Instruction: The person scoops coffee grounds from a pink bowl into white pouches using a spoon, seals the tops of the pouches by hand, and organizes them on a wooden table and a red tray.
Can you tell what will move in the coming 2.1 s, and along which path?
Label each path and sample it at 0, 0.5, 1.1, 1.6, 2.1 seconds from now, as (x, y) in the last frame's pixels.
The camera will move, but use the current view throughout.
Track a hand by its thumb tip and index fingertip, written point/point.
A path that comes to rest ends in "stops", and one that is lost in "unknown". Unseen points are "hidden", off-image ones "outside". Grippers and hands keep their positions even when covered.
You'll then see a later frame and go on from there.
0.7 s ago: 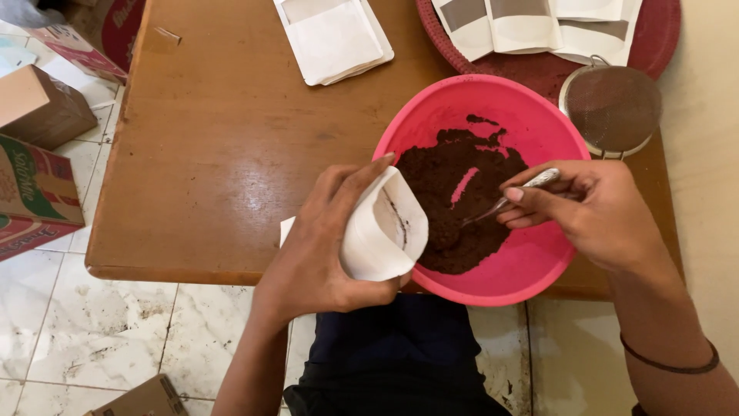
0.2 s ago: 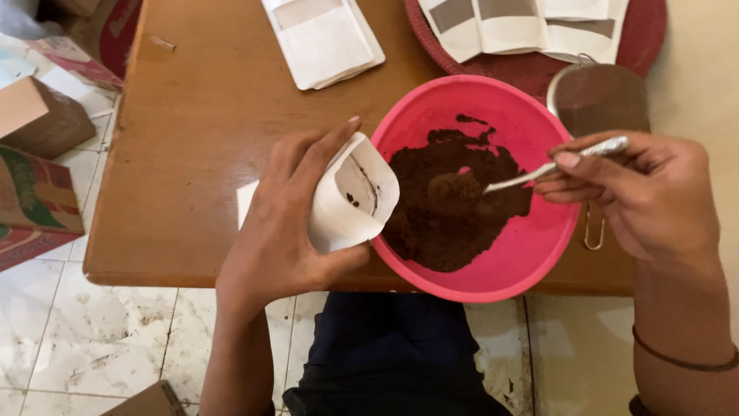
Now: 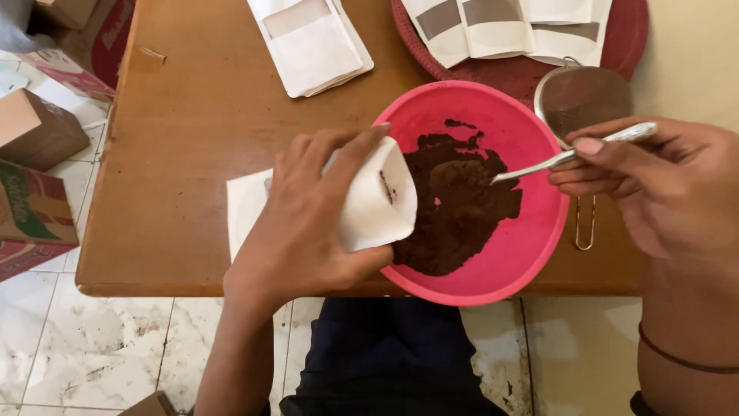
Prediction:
white paper pouch with window: (352, 202) (348, 201) (360, 196) (376, 177) (307, 209)
metal spoon: (545, 164) (563, 155) (527, 157) (421, 191) (349, 223)
left hand: (390, 246)/(384, 126) (420, 236)/(431, 127) (439, 232)/(453, 126) (405, 236)/(372, 98) (353, 233)/(262, 145)
right hand: (585, 146)/(578, 136) (611, 128)/(599, 121) (556, 135)/(553, 122) (458, 216)/(444, 211) (394, 280)/(372, 268)

